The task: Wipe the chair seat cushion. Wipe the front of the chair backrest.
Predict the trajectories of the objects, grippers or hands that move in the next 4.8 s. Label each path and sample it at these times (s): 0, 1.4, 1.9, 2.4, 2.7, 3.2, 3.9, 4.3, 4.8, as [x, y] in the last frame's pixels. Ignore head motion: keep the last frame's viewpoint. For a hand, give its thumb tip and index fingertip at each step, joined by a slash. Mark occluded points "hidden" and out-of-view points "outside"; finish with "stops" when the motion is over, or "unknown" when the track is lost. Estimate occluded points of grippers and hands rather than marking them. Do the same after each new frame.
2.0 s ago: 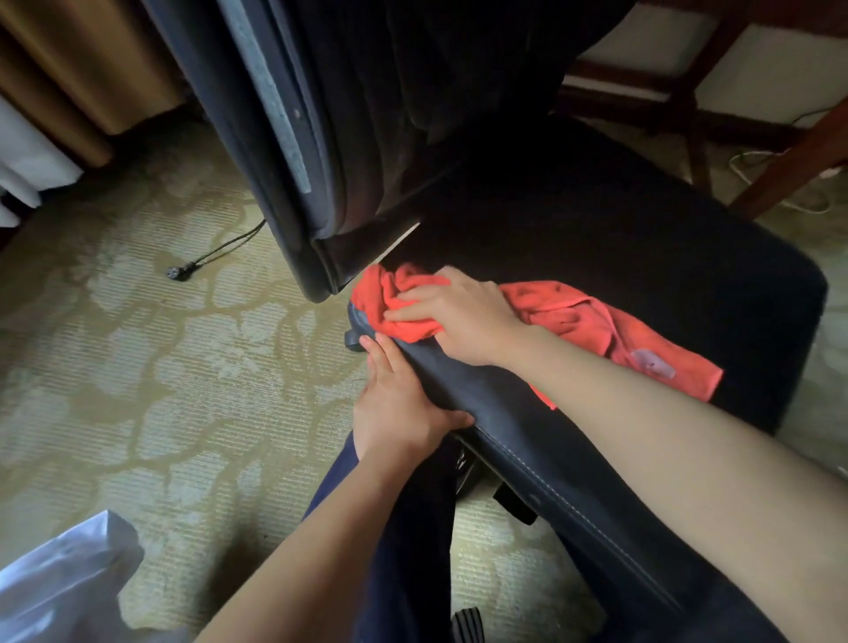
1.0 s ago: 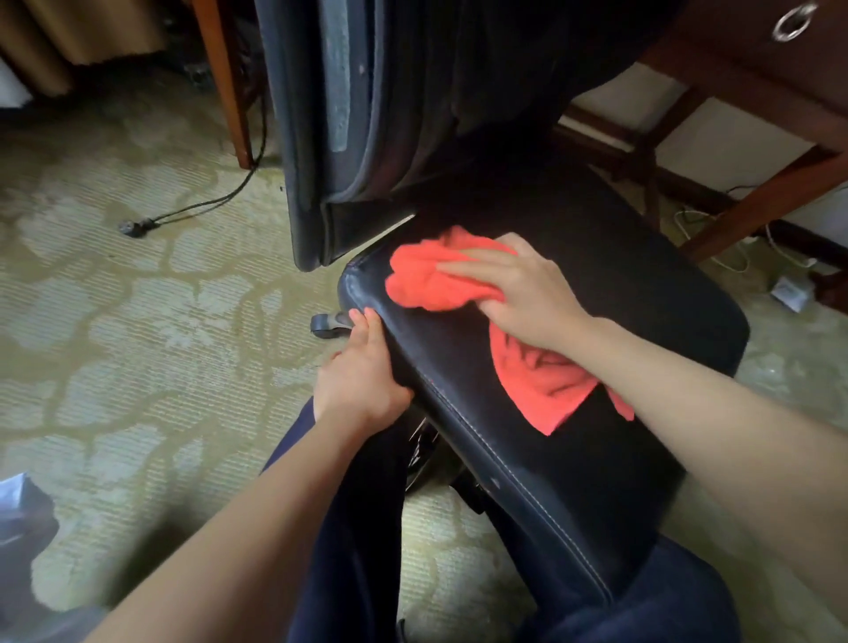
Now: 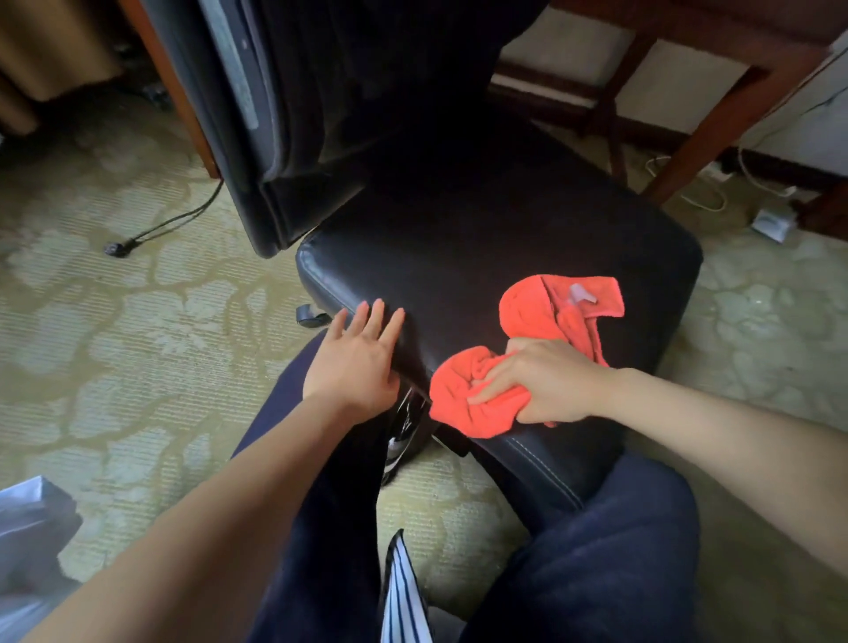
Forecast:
red cleaning cloth: [527, 339] [482, 261] [445, 262] [541, 347] [592, 409] [638, 482] [577, 114] [473, 173] [404, 277]
black office chair: [424, 172] [415, 172] [422, 169] [426, 170] [423, 172] [411, 101] stops
left hand: [396, 362]/[401, 297] [394, 359]/[412, 306] [389, 356]/[413, 314] [380, 375]/[406, 320] [403, 413]/[427, 359] [564, 408]/[498, 419] unknown
right hand: [515, 406]/[467, 402] [454, 224]/[461, 187] [362, 282]/[320, 251] [496, 419]/[469, 368] [557, 489]/[527, 427] [630, 468]/[576, 391] unknown

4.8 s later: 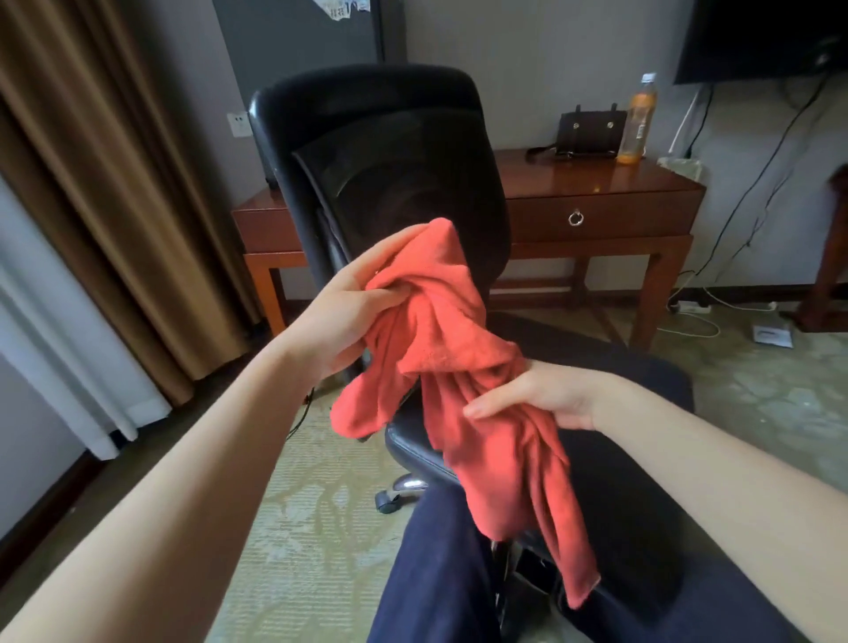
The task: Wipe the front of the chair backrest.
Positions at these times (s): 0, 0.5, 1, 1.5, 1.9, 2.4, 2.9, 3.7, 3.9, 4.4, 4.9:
red cleaning cloth: [464, 391] [481, 366] [434, 240] [451, 231] [383, 211] [342, 238] [385, 216] [345, 223] [368, 220] [461, 185] [393, 135]
black office chair: [444, 325] [444, 325] [444, 325] [411, 328] [416, 343] [413, 340] [426, 344] [417, 331] [426, 337] [418, 324] [407, 310]
left hand: [411, 296]/[432, 231] [470, 329]/[464, 278] [415, 166]/[424, 121] [303, 91]/[285, 62] [252, 68]/[261, 72] [244, 77]/[254, 73] [256, 75]/[269, 73] [229, 45]/[277, 72] [283, 101]/[273, 84] [316, 95]/[294, 45] [313, 96]/[291, 40]
right hand: [462, 431]/[442, 402] [443, 281]/[432, 267] [422, 199]/[438, 169] [444, 147]/[459, 150] [362, 100]/[392, 76] [289, 132]/[304, 116] [338, 166]/[327, 113] [293, 135]/[270, 84] [323, 171]/[291, 144] [448, 141]/[416, 100] [363, 101]/[342, 56]

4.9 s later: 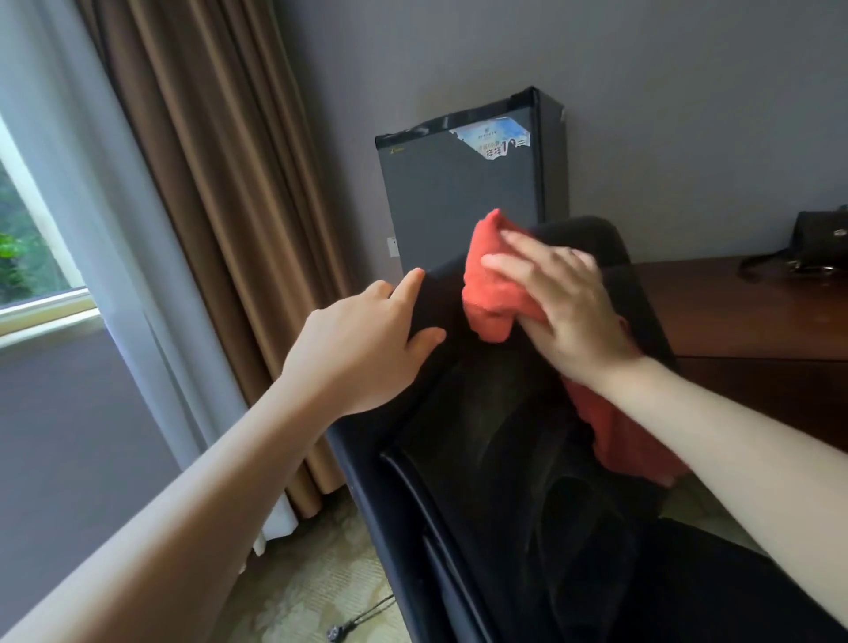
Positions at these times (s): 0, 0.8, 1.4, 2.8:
red cleaning cloth: [563, 351] [642, 386] [589, 406] [550, 410]
black office chair: [563, 517] [560, 519] [573, 535] [570, 550]
left hand: [444, 315]/[423, 243] [445, 312]/[427, 242] [450, 334]/[425, 247] [458, 336]/[420, 246]
right hand: [517, 300]/[491, 252] [609, 287]/[581, 262] [539, 328]/[487, 315] [482, 303]/[414, 258]

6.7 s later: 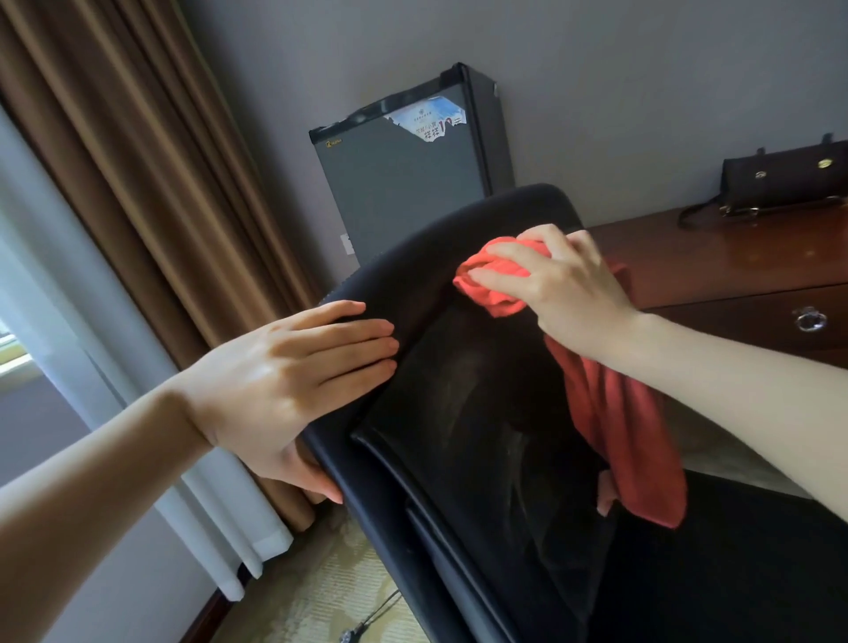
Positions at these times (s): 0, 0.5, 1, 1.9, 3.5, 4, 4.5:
red cleaning cloth: [599, 378] [585, 417] [551, 554] [507, 572] [604, 416] [573, 437] [595, 511]
black office chair: hidden [534, 486] [564, 508] [577, 511] hidden [547, 498] [557, 495]
right hand: [532, 279]/[486, 275] [539, 338]/[509, 262] [515, 471]/[431, 385] [446, 429]/[414, 325] [548, 310]/[572, 266] [527, 374]/[535, 329] [538, 402]/[540, 371]

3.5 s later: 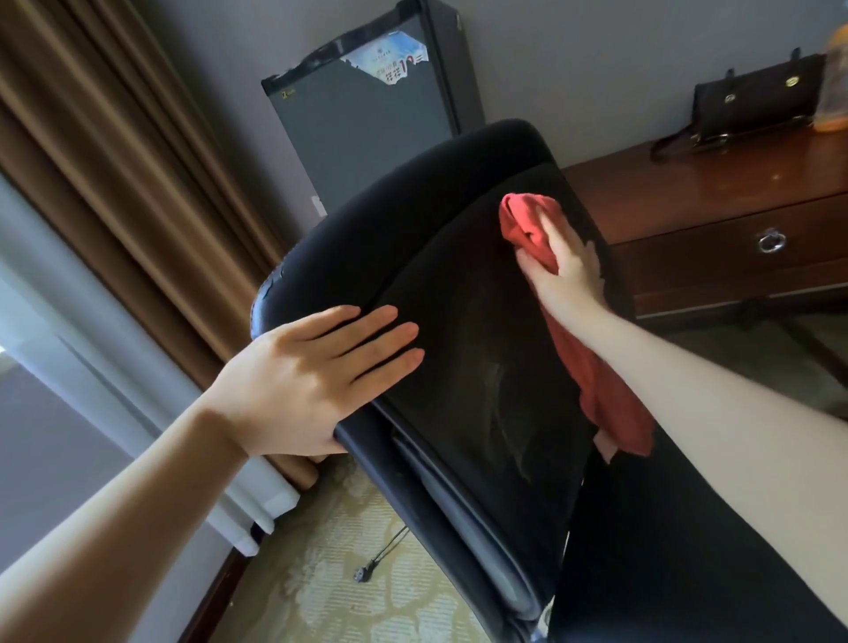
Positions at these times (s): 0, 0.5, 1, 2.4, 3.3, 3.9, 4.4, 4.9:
red cleaning cloth: [576, 345] [547, 365] [568, 428] [600, 526] [594, 609] [649, 419] [571, 458] [542, 555]
black office chair: hidden [522, 418] [530, 414] [534, 426] [543, 421] [549, 422] [530, 404] [543, 402]
right hand: [519, 248]/[540, 201] [501, 311]/[506, 266] [512, 336]/[514, 307] [566, 461]/[515, 390] [572, 567]/[510, 502] [627, 338]/[632, 307] [538, 421]/[533, 365] [551, 559]/[514, 489]

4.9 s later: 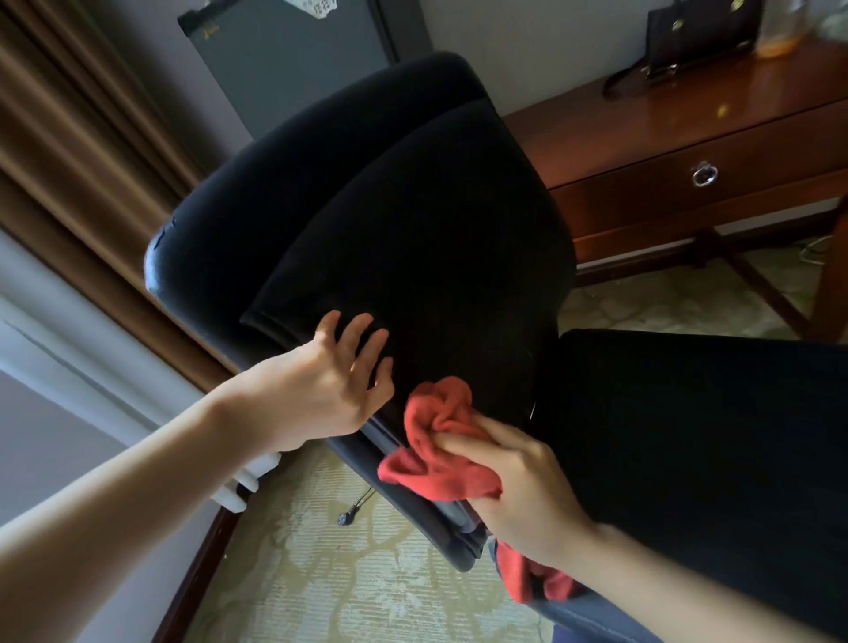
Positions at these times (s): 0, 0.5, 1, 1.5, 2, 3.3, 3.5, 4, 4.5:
red cleaning cloth: [457, 471] [567, 368] [503, 389] [475, 487] [593, 465] [548, 523] [569, 501] [522, 310] [518, 369]
black office chair: [464, 338] [458, 333] [454, 328] [479, 346] [481, 352] [497, 351] [494, 346] [469, 334] [467, 348]
left hand: [322, 372]/[363, 341] [339, 367]/[369, 344] [339, 358]/[365, 340] [347, 355]/[367, 343] [377, 461]/[461, 432] [432, 433]/[471, 438] [429, 431]/[457, 436] [428, 441]/[454, 433] [432, 439]/[485, 445]
right hand: [468, 475]/[430, 417] [544, 295]/[546, 258] [481, 402]/[475, 343] [449, 494]/[438, 449] [567, 390]/[577, 352] [507, 536]/[490, 514] [542, 445]/[544, 406] [472, 308]/[492, 266] [476, 368]/[486, 331]

